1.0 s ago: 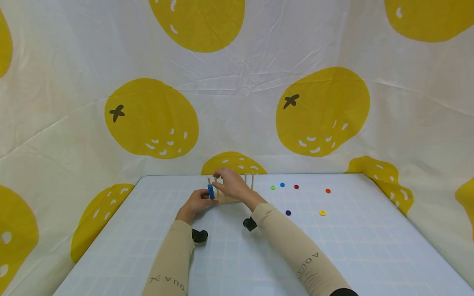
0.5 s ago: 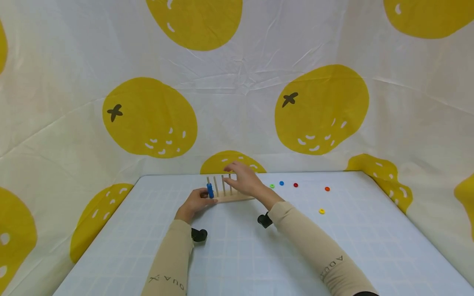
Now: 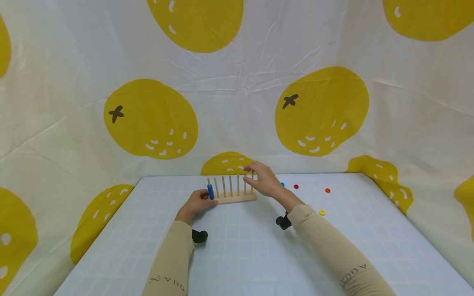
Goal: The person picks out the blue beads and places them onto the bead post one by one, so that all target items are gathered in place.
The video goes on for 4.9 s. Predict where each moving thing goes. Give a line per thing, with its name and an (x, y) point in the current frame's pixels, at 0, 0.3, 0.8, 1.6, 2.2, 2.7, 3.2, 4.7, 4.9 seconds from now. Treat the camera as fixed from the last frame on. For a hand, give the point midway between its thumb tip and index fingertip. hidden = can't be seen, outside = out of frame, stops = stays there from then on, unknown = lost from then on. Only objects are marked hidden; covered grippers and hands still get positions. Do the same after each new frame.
small blue bead: (283, 184) (283, 184) (283, 184) (282, 184) (280, 189) (278, 187) (273, 183) (226, 180) (221, 179)
right hand: (243, 176) (256, 175) (281, 176) (282, 187) (282, 191) (279, 188) (273, 185) (224, 184) (218, 182)

